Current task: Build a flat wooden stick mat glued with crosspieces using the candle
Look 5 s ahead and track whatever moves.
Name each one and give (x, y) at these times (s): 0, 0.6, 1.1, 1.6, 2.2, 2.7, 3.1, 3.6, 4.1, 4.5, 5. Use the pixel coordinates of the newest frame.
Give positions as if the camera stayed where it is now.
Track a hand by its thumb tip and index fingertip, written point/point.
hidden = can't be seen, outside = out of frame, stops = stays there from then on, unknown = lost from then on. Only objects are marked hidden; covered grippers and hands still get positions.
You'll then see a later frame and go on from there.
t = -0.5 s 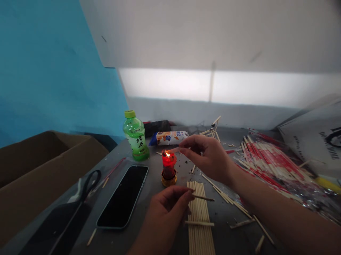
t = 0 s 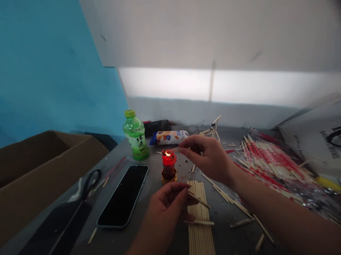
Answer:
translucent glue stick: (175, 149) (220, 178) (238, 180) (235, 195) (246, 184) (242, 190) (244, 201) (245, 210) (244, 203) (243, 207) (239, 214)
short wooden crosspiece stick: (199, 200) (212, 204) (239, 198) (235, 213) (234, 208) (232, 208) (232, 207) (230, 204) (224, 198) (226, 203) (224, 204)
left hand: (193, 188)/(190, 188) (209, 187)/(204, 190) (236, 207)/(221, 187) (241, 236)/(234, 186) (246, 241)/(227, 179) (240, 231)/(226, 175) (244, 234)/(228, 179) (244, 230)/(225, 177) (217, 189)/(217, 197) (224, 194)/(220, 207) (224, 195)/(218, 205)
right hand: (181, 151)/(179, 148) (233, 182)/(226, 180) (253, 186)/(246, 182) (253, 201)/(243, 196) (256, 188)/(254, 186) (254, 193)/(247, 191) (261, 206)/(249, 199) (263, 213)/(251, 204) (262, 208)/(252, 204) (261, 213)/(250, 207) (257, 223)/(245, 213)

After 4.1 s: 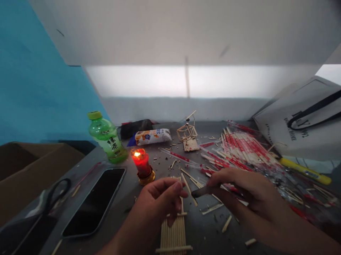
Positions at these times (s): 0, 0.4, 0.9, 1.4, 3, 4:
translucent glue stick: (202, 192) (201, 196) (199, 203) (197, 223) hidden hidden
short wooden crosspiece stick: (189, 190) (189, 195) (187, 196) (184, 192) (173, 187) (172, 190)
left hand: (183, 182)/(184, 190) (187, 187)/(185, 199) (186, 187)/(183, 198) (183, 184)/(180, 193) unknown
right hand: (217, 194)/(208, 192) (216, 199)/(206, 195) (213, 208)/(203, 201) (220, 229)/(203, 236) (182, 186)/(179, 190) (187, 189)/(182, 193)

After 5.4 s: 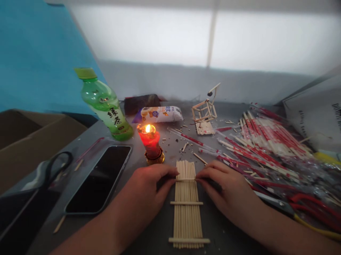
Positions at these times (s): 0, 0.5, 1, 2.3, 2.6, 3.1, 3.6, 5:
left hand: (176, 180)/(186, 174) (176, 180)/(184, 182) (176, 182)/(186, 186) (172, 187)/(182, 196) (173, 190)/(183, 199) (177, 186)/(181, 200) (177, 177)/(186, 180) (192, 199)/(203, 202)
right hand: (203, 181)/(195, 185) (203, 182)/(198, 191) (205, 183)/(199, 192) (203, 187)/(190, 183) (201, 188)/(191, 188) (200, 191)/(189, 191) (208, 177)/(191, 171) (214, 194)/(206, 192)

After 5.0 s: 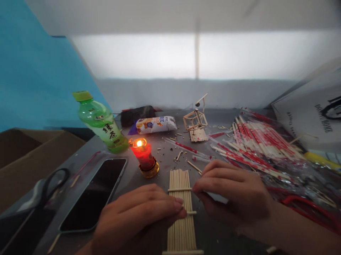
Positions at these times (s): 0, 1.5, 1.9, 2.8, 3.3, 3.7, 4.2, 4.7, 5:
translucent glue stick: (217, 198) (216, 195) (219, 184) (218, 180) (218, 179) hidden hidden hidden hidden
left hand: (177, 209)/(188, 212) (180, 197)/(185, 189) (179, 199)/(184, 190) (162, 180)/(171, 179) (169, 187)/(177, 182) (176, 196)/(185, 180) (171, 197)/(184, 184) unknown
right hand: (199, 203)/(191, 202) (195, 200)/(193, 199) (198, 190)/(196, 193) unknown

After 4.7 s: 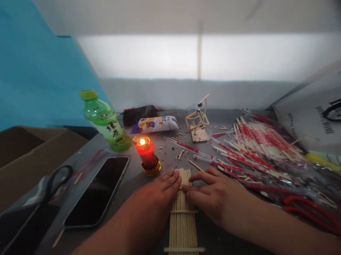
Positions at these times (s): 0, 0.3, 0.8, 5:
right hand: (195, 200)/(193, 207) (196, 201)/(192, 207) (195, 198)/(188, 199) (218, 176)/(211, 183)

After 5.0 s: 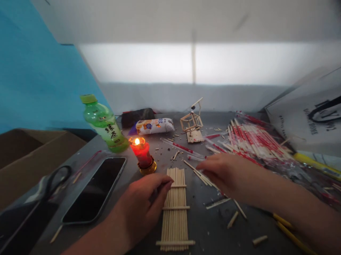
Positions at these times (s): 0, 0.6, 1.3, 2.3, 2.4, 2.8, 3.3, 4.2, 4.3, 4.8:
left hand: (170, 185)/(174, 188) (173, 189)/(177, 192) (175, 191)/(177, 196) (174, 192)/(177, 196) (174, 191)/(177, 196) (174, 192)/(177, 197) (174, 192)/(177, 196) (174, 193)/(178, 197) (175, 193)/(178, 198) (175, 190)/(179, 195)
right hand: (209, 174)/(202, 180) (210, 142)/(204, 139) (210, 141)/(207, 142) (208, 144)/(201, 141) (207, 145)/(201, 141) (206, 146)/(200, 142) (203, 147)/(198, 142) (200, 149)/(197, 144) (200, 148)/(197, 144) (199, 149)/(194, 143)

